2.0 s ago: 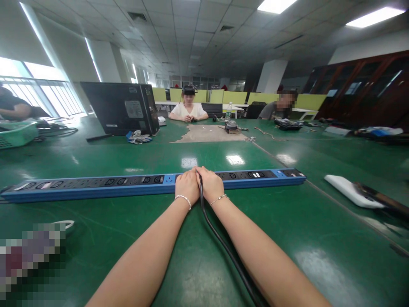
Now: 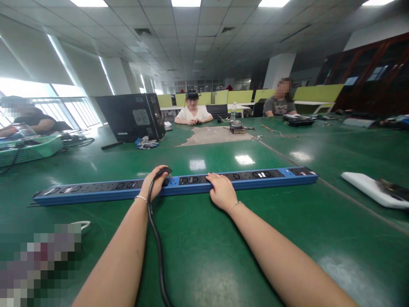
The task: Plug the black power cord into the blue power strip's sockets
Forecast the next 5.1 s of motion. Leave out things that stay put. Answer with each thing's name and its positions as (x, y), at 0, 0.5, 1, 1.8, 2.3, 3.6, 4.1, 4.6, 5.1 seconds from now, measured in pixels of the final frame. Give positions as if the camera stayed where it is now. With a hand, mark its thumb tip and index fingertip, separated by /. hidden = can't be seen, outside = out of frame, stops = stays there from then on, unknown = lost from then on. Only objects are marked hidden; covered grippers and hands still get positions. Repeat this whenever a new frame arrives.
black power cord: (155, 230) (163, 231) (163, 230) (131, 242) (133, 244) (163, 238) (163, 235) (193, 231) (201, 229)
left hand: (166, 173)/(167, 169) (174, 181)/(175, 176) (175, 183)/(176, 177) (140, 183)/(140, 176) (141, 185)/(142, 178) (175, 183)/(175, 177) (174, 177)/(174, 170) (204, 177)/(202, 170) (208, 177)/(206, 173)
right hand: (214, 189)/(205, 178) (214, 189)/(205, 178) (213, 189)/(205, 179) (214, 189)/(205, 179) (213, 188)/(205, 179) (213, 189)/(205, 179) (212, 188)/(205, 179) (219, 185)/(214, 173) (216, 185)/(210, 170)

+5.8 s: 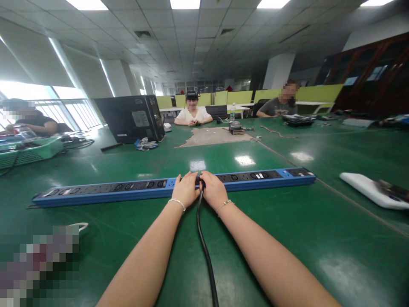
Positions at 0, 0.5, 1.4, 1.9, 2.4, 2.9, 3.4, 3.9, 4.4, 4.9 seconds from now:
black power cord: (200, 232) (202, 235) (273, 230) (266, 235) (271, 235) (306, 234) (303, 236) (304, 236) (318, 233) (314, 235)
right hand: (202, 182)/(198, 179) (201, 180)/(198, 173) (249, 167)/(246, 163) (244, 174)/(241, 169) (258, 167)/(256, 161) (279, 168)/(279, 164) (275, 173)/(273, 168) (281, 167)/(280, 162) (288, 168)/(287, 164) (285, 170)/(284, 166)

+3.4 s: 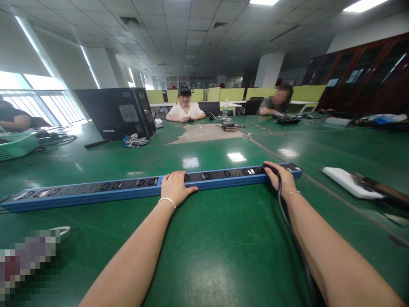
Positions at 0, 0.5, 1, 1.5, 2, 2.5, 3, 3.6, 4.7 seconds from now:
black power cord: (289, 227) (290, 227) (303, 223) (299, 226) (306, 224) (296, 228) (292, 230) (291, 228) (256, 225)
right hand: (265, 169)/(264, 163) (271, 163)/(270, 158) (278, 163)/(277, 160) (275, 166)/(274, 162) (286, 160)/(284, 156) (267, 165)/(266, 160) (265, 167)/(265, 162) (268, 167)/(267, 162) (236, 171)/(235, 165)

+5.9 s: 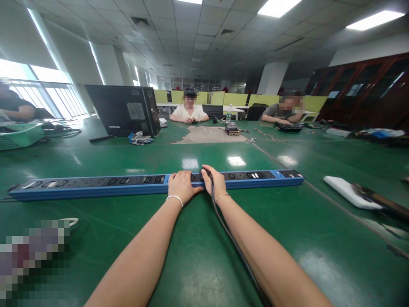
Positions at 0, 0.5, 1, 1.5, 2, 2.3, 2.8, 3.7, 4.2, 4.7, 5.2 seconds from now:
black power cord: (226, 229) (210, 231) (206, 233) (205, 233) (207, 228) (160, 235) (160, 240) (134, 243) (122, 247) (123, 249) (138, 243)
left hand: (201, 187)/(192, 173) (197, 182)/(193, 174) (201, 184)/(202, 168) (201, 179)/(206, 171) (196, 167)/(195, 160) (169, 170)/(170, 164) (172, 179)/(173, 172) (136, 170)/(133, 164) (136, 178)/(137, 172) (137, 181)/(139, 173) (151, 173)/(150, 165)
right hand: (203, 170)/(201, 166) (199, 173)/(198, 167) (204, 184)/(201, 170) (210, 188)/(204, 174) stops

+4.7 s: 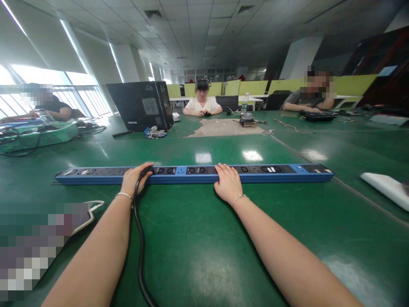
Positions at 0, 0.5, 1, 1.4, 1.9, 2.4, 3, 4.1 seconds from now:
black power cord: (141, 230) (153, 227) (173, 228) (173, 227) (170, 226) (169, 223) (201, 223) (207, 221)
left hand: (151, 171)/(153, 165) (163, 164)/(162, 156) (179, 169)/(181, 161) (180, 169)/(183, 162) (182, 172)/(185, 165) (176, 166)/(177, 158) (214, 169)/(215, 161) (209, 174)/(209, 164)

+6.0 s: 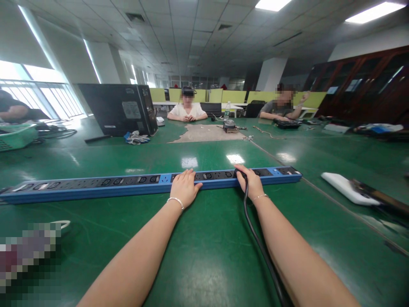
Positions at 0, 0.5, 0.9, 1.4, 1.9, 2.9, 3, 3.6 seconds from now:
black power cord: (252, 230) (251, 227) (249, 227) (285, 228) (288, 229) (303, 229) (306, 230) (301, 232)
right hand: (238, 173)/(233, 167) (237, 171)/(237, 165) (238, 171)/(237, 167) (270, 164)/(268, 166) (269, 167)/(268, 166) (286, 165)/(286, 165) (285, 167)/(285, 167) (276, 169)/(276, 167)

